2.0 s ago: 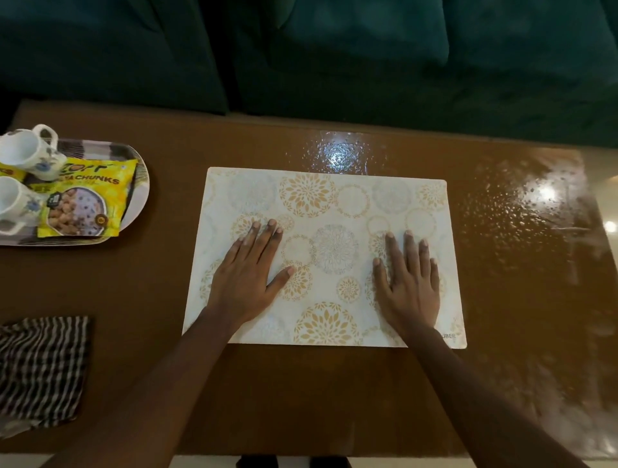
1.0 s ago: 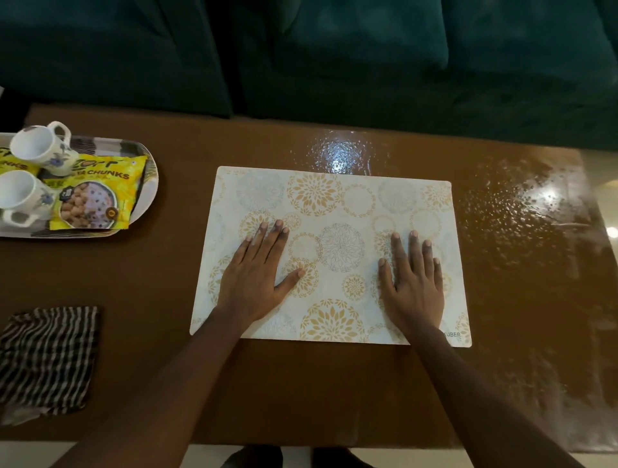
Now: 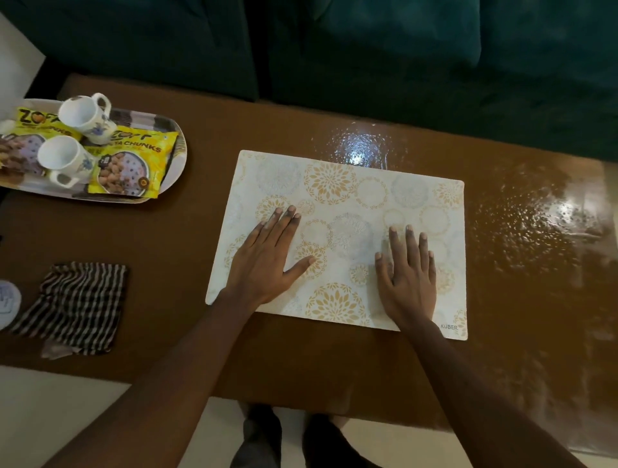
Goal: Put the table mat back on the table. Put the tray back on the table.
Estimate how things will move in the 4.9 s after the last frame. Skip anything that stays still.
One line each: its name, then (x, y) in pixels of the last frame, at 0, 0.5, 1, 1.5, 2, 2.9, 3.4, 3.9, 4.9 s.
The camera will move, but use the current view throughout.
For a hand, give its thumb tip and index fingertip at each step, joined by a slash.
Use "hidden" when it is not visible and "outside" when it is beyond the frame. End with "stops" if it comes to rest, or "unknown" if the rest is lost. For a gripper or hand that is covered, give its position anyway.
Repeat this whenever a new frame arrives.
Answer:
serving tray with cups and yellow packets: (82, 150) (82, 150) (82, 150) (90, 154) (124, 167) (350, 236) (345, 238) stops
left hand: (310, 257)/(294, 213) (221, 247)/(196, 206) (92, 202)/(83, 191) (79, 190)/(72, 181) (53, 162)/(49, 157) (294, 228)/(273, 192) (293, 228)/(266, 193) (315, 236)/(303, 208) (304, 240)/(280, 200)
right hand: (382, 256)/(397, 227) (293, 235)/(302, 203) (191, 158)/(197, 158) (169, 158)/(188, 161) (231, 169)/(239, 172) (444, 244)/(446, 242) (434, 249)/(439, 239) (382, 244)/(394, 215) (398, 249)/(420, 224)

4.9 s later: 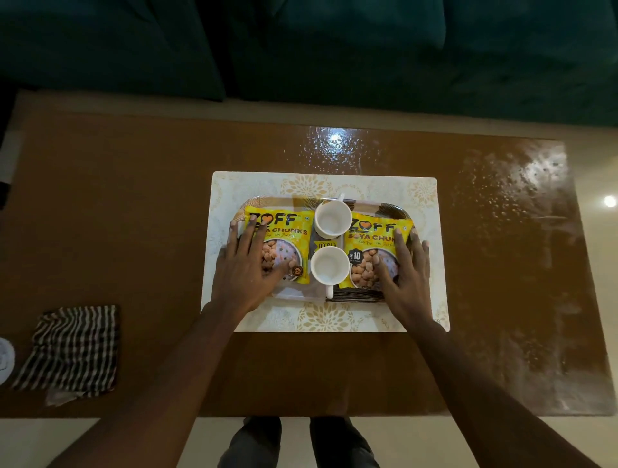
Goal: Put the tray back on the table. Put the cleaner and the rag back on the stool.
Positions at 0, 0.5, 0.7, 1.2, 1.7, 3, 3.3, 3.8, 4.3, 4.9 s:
white spray bottle with yellow nozzle: (5, 360) (5, 360) (5, 360) (5, 360) (5, 360) (5, 360) (5, 360) (5, 360) outside (7, 347)
black and white checked rag: (71, 351) (71, 351) (71, 351) (71, 351) (71, 351) (71, 351) (71, 351) (71, 351) (70, 336) (147, 302)
left hand: (289, 261)/(262, 221) (292, 262)/(274, 228) (293, 270)/(276, 229) (161, 338)/(128, 263) outside unknown
right hand: (379, 259)/(399, 230) (378, 245)/(391, 214) (366, 244)/(375, 207) (247, 286)/(258, 220) outside unknown

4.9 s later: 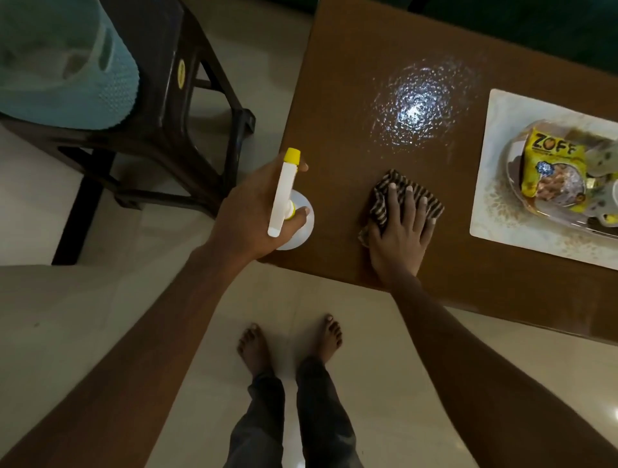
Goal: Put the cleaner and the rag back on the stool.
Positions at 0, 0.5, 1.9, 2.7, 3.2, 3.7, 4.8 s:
white spray bottle with yellow nozzle: (290, 214) (262, 245) outside outside outside outside (16, 61)
black and white checked rag: (402, 205) (355, 239) outside outside outside (58, 7) (127, 106)
left hand: (314, 213)/(298, 167) (278, 241)/(252, 198) unknown
right hand: (371, 220)/(394, 189) (359, 237)/(352, 227) unknown

